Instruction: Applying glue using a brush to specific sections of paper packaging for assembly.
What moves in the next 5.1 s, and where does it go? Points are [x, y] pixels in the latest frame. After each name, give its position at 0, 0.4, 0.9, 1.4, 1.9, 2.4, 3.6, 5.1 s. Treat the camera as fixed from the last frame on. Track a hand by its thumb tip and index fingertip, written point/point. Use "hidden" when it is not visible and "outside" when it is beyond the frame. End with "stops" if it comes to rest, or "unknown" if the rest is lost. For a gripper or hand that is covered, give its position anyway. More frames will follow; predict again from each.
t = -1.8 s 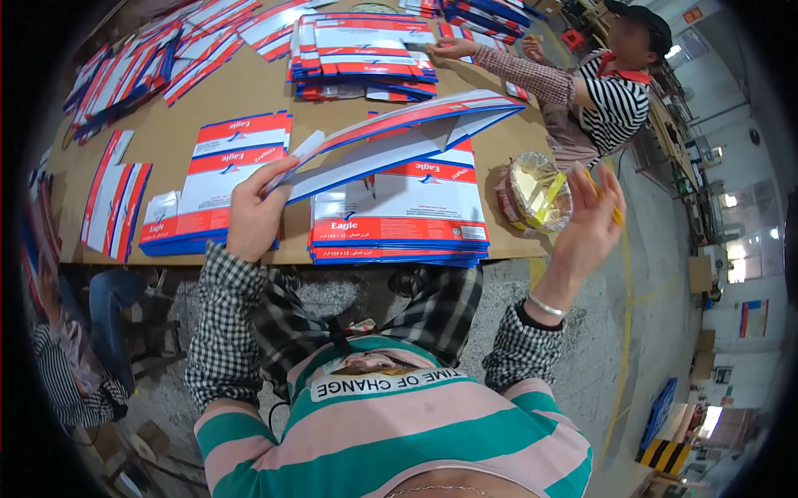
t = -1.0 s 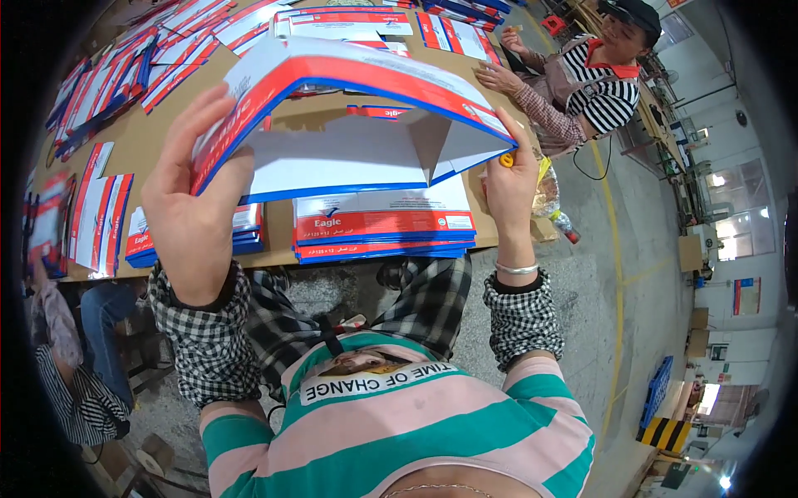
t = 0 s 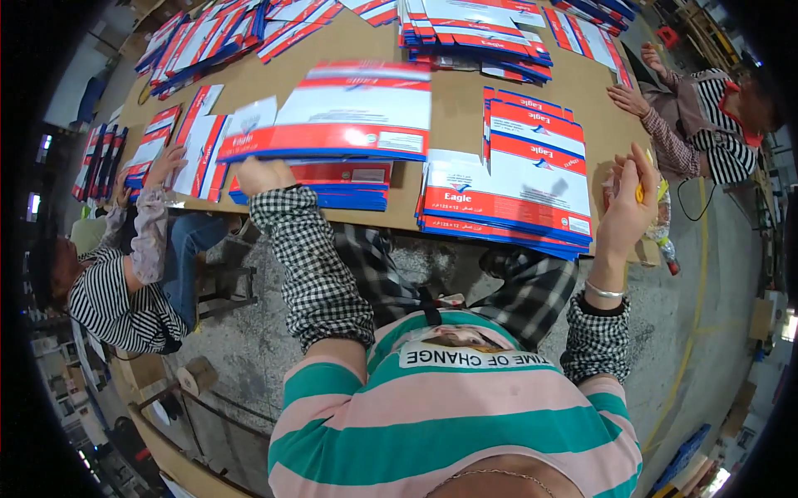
red, white and blue Eagle carton: [343, 118] [328, 152] [329, 139] stops
yellow-handled glue brush: [637, 189] [645, 198] [633, 191] [623, 204] [624, 205] [625, 207] [615, 201] [605, 180]
left hand: [263, 156]/[258, 153] [253, 192]/[247, 193] [294, 154]/[276, 146] unknown
right hand: [629, 163]/[628, 147] [641, 177]/[637, 164] [628, 182]/[621, 170] [622, 194]/[611, 182] [630, 201]/[621, 187] [628, 201]/[619, 187] [616, 194]/[603, 185] [607, 174]/[593, 163]

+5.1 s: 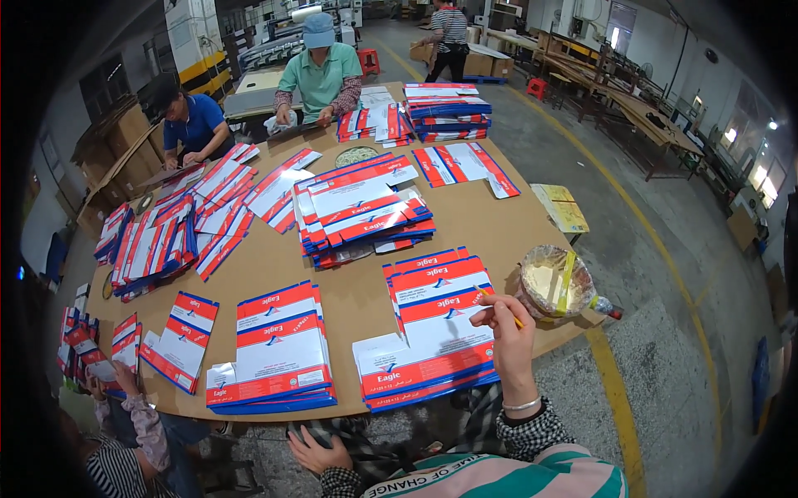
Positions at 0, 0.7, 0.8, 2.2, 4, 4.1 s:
yellow-handled glue brush: [501, 309] [509, 310] [509, 310] [525, 297] [502, 276] [502, 281]
left hand: [332, 441]/[298, 429] [334, 441]/[301, 430] [334, 441]/[301, 430] [235, 462]/[227, 429] [319, 461]/[305, 461] [318, 462]/[306, 463]
right hand: [500, 303]/[485, 301] [516, 302]/[496, 300] [516, 302]/[497, 301] [557, 297]/[530, 293] [477, 287]/[475, 260] [479, 296]/[477, 271]

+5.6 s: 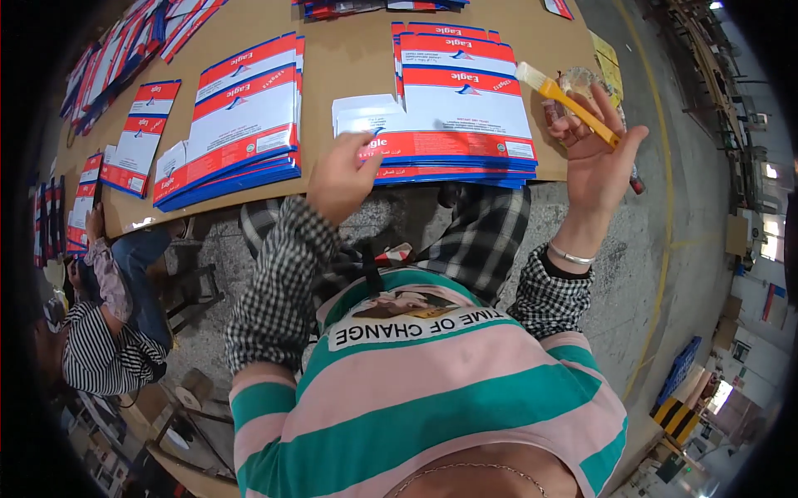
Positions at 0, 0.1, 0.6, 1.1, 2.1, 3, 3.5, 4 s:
yellow-handled glue brush: [567, 103] [560, 109] [482, 119] [473, 132] [475, 127] stops
left hand: [373, 157]/[363, 139] [382, 145]/[369, 118] [378, 139]/[367, 103] [393, 148]/[370, 121] [395, 169]/[369, 116] [395, 169]/[374, 117] [396, 168]/[375, 119] unknown
right hand: [642, 129]/[588, 86] [623, 135]/[571, 99] [531, 121]/[482, 106] [523, 134]/[478, 119] stops

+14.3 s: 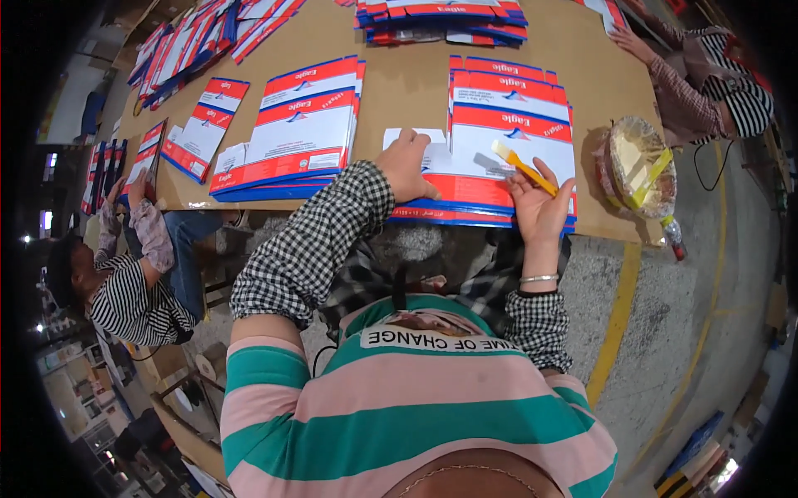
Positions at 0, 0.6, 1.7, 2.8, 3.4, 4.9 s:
yellow-handled glue brush: [525, 169] [537, 170] [639, 146] [595, 201] [509, 158] [482, 158]
left hand: [436, 197]/[426, 143] [419, 170]/[418, 149] [409, 166]/[410, 149] [414, 161]/[415, 148] [421, 162]/[423, 157] [413, 175]/[419, 167]
right hand: [576, 181]/[534, 160] [585, 180]/[548, 161] [637, 140]/[637, 145] [635, 205]/[619, 202] [546, 146]/[524, 150] [498, 142]/[488, 149]

